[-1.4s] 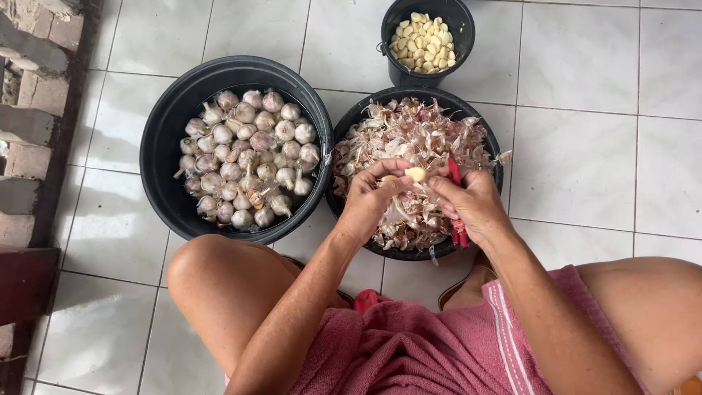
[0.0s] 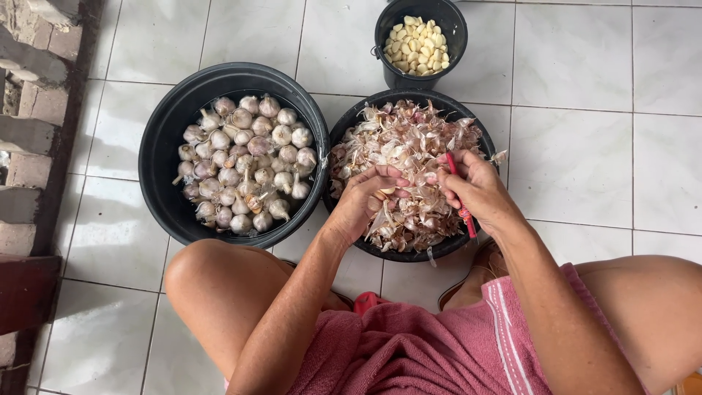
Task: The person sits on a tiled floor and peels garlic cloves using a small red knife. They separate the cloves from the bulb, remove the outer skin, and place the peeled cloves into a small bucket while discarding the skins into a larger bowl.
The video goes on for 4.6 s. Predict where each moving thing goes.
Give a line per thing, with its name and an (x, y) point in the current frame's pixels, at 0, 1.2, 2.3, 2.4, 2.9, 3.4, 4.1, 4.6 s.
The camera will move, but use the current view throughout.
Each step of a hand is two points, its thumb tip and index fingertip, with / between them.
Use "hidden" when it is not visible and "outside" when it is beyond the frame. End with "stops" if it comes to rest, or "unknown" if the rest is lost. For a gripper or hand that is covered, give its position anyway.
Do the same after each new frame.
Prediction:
small red knife: (460, 195) (427, 191) (440, 181) (440, 181) (447, 196) (449, 180) (445, 206) (452, 189)
small garlic clove: hidden hidden (412, 177) (413, 177) (418, 179) (417, 188) (396, 174) (422, 182)
garlic bulb piece with stalk: (381, 199) (391, 198) hidden hidden hidden hidden (391, 213) (395, 209)
left hand: (395, 178)/(401, 174) (406, 184)/(405, 179) (412, 184)/(405, 177) (413, 185)/(408, 177) (416, 187)/(414, 177) (415, 195)/(419, 182) (399, 180)/(403, 168) (424, 188)/(417, 179)
right hand: (442, 181)/(439, 165) (412, 193)/(416, 182) (415, 187)/(417, 183) (416, 189)/(418, 185) stops

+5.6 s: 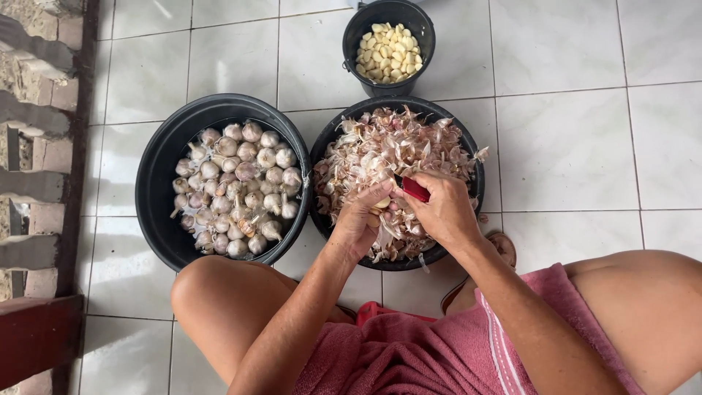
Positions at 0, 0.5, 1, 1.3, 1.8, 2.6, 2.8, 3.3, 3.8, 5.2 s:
small red knife: (415, 190) (446, 170) (433, 185) (437, 173) (399, 197) (439, 199) (415, 215) (390, 203) (394, 208) (403, 236)
garlic bulb piece with stalk: (378, 216) (372, 156) (365, 87) (360, 114) (363, 202) (331, 195) hidden hidden hidden hidden
pale garlic clove: hidden hidden hidden hidden hidden (408, 170) (375, 189) (368, 192) (369, 194) (361, 179)
left hand: (393, 185)/(397, 182) (392, 188)/(394, 182) (369, 21)/(371, 63) (340, 78)/(364, 77) (380, 216)/(373, 188) (333, 188)/(331, 172) (388, 200)/(380, 189) (375, 201)/(372, 191) (375, 202)/(372, 193) (361, 189)/(359, 177)
right hand: (401, 193)/(404, 186) (421, 175)/(422, 178) (424, 188)/(428, 200) (427, 186)/(420, 174) (377, 207)/(382, 202) (413, 173)/(414, 167) (386, 195)/(390, 190) (383, 205)/(375, 182) (382, 199)/(376, 185) (375, 200)/(372, 183)

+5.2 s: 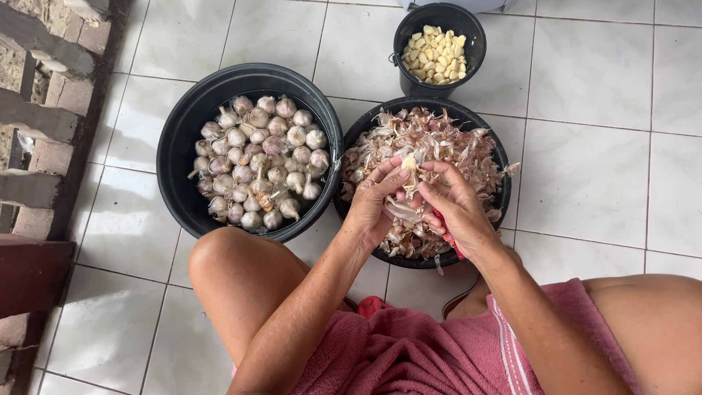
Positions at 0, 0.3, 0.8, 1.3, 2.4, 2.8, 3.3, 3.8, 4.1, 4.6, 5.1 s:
small red knife: (444, 225) (444, 215) (467, 221) (461, 218) (469, 188) (476, 181) (461, 204) (468, 205) (480, 199) (454, 212) (441, 195)
pale garlic clove: (409, 163) (409, 165) (410, 168) (422, 175) (426, 95) hidden hidden hidden hidden hidden hidden
slender garlic clove: hidden hidden hidden hidden hidden (425, 163) (417, 197) (416, 184) (352, 160) (411, 171) (415, 174)
left hand: (408, 173)/(404, 162) (407, 171)/(408, 163) (416, 177)/(412, 163) (424, 188)/(419, 170) (433, 117)/(412, 110) (429, 181)/(434, 151) (424, 207)/(427, 182) (437, 197)/(429, 174) (361, 162)/(358, 151) (416, 178)/(410, 170) (418, 182)/(412, 176)
right hand: (423, 185)/(420, 169) (432, 178)/(420, 168) (439, 182)/(433, 155) (441, 175)/(428, 166) (454, 195)/(455, 179) (446, 175)/(451, 161) (424, 193)/(430, 194) (450, 178)/(447, 181) (478, 157)/(475, 157) (443, 177)/(434, 167) (430, 191)/(424, 166)

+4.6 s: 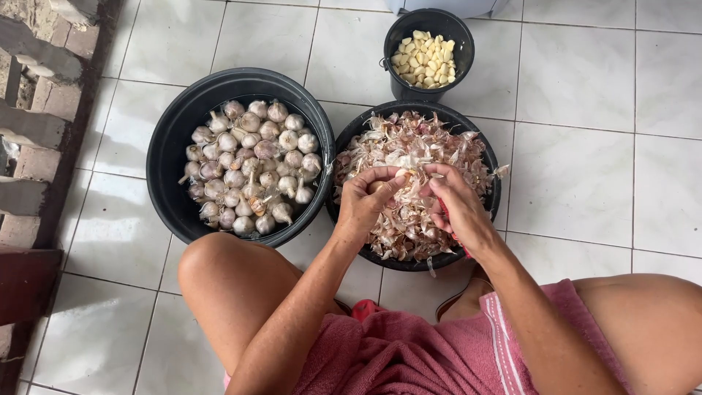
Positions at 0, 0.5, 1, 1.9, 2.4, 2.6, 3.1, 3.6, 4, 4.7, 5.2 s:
small red knife: (445, 215) (432, 199) (442, 209) (460, 228) (439, 229) (437, 222) (446, 215) (454, 223) (454, 226) (454, 202) (470, 181)
slender garlic clove: (403, 174) (406, 178) (409, 181) (401, 175) (396, 172) (397, 172) (400, 176) (407, 185) (389, 196) hidden hidden
left hand: (407, 182)/(401, 174) (409, 186)/(404, 179) (410, 188)/(406, 181) (400, 182)/(398, 167) (396, 178)/(399, 168) (396, 178)/(399, 169) (397, 180)/(401, 171) (402, 186)/(408, 180) (403, 179)/(409, 179) (403, 226)/(399, 220) (419, 145)/(425, 117)
right hand: (433, 180)/(425, 171) (421, 195)/(415, 170) (421, 189)/(414, 174) (431, 188)/(431, 166) (411, 193)/(404, 175) (417, 190)/(405, 179) (434, 176)/(420, 164) (428, 191)/(414, 180) (428, 187)/(416, 177) (443, 212)/(452, 186) (450, 175)/(458, 167)

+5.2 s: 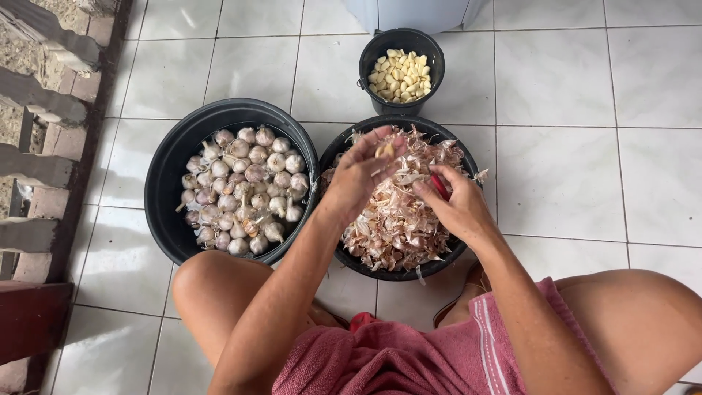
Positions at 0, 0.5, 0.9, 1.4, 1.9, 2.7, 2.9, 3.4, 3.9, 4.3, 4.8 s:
small red knife: (440, 188) (414, 196) (412, 207) (409, 221) (407, 235) (411, 230) (410, 231) (404, 233) (410, 228) (421, 217) (418, 234)
tan garlic clove: (385, 150) (382, 200) (360, 185) (367, 188) (367, 191) (369, 190) (373, 189) (374, 185) (382, 184) (361, 186) (370, 196)
left hand: (383, 159)/(389, 131) (389, 213)/(386, 198) (364, 188)/(359, 191) (370, 191)/(368, 187) (372, 196)/(370, 190) (371, 194)/(369, 186) (368, 192)/(363, 177) (368, 188)/(367, 181) (379, 196)/(377, 186) (364, 193)/(363, 177) (372, 207)/(366, 194)
right hand: (418, 184)/(429, 175) (388, 207)/(394, 205) (381, 202)/(374, 181) (383, 201)/(375, 181) (383, 200)/(377, 187) (389, 195)/(378, 189) (394, 192)/(382, 188) (388, 196)/(376, 191) (396, 191)/(387, 182) (414, 170)/(411, 176) (389, 212)/(377, 190)

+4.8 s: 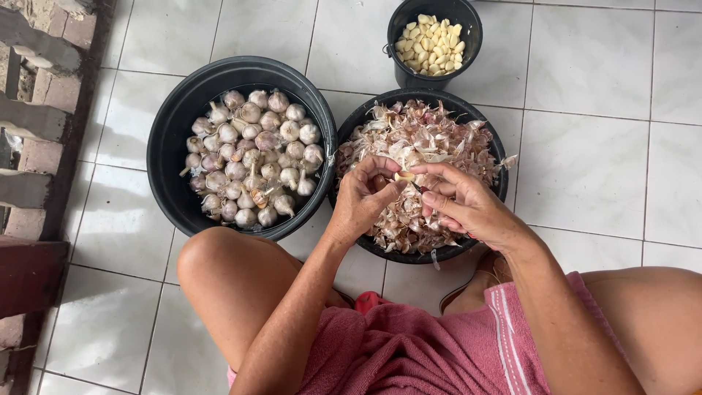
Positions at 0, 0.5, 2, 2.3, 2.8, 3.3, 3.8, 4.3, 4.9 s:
small red knife: (455, 221) (460, 220) (447, 215) (452, 219) (463, 210) (454, 200) (439, 192) (445, 180) (445, 205)
tan garlic clove: (405, 176) (405, 173) (407, 170) (411, 161) (395, 161) (414, 177) (414, 197) (411, 187) (406, 174)
left hand: (405, 188)/(399, 173) (407, 181)/(401, 166) (409, 180)/(401, 165) (409, 175)/(402, 162) (386, 166)/(390, 159) (403, 174)/(405, 175) (382, 172)/(389, 169) (392, 183)/(394, 158) (411, 178)/(411, 165)
right hand: (427, 195)/(412, 170) (431, 185)/(414, 173) (429, 176)/(416, 166) (431, 176)/(417, 165) (461, 169)/(437, 154) (421, 192)/(423, 172) (426, 205)/(423, 199) (419, 188)/(421, 170) (416, 183)/(417, 179)

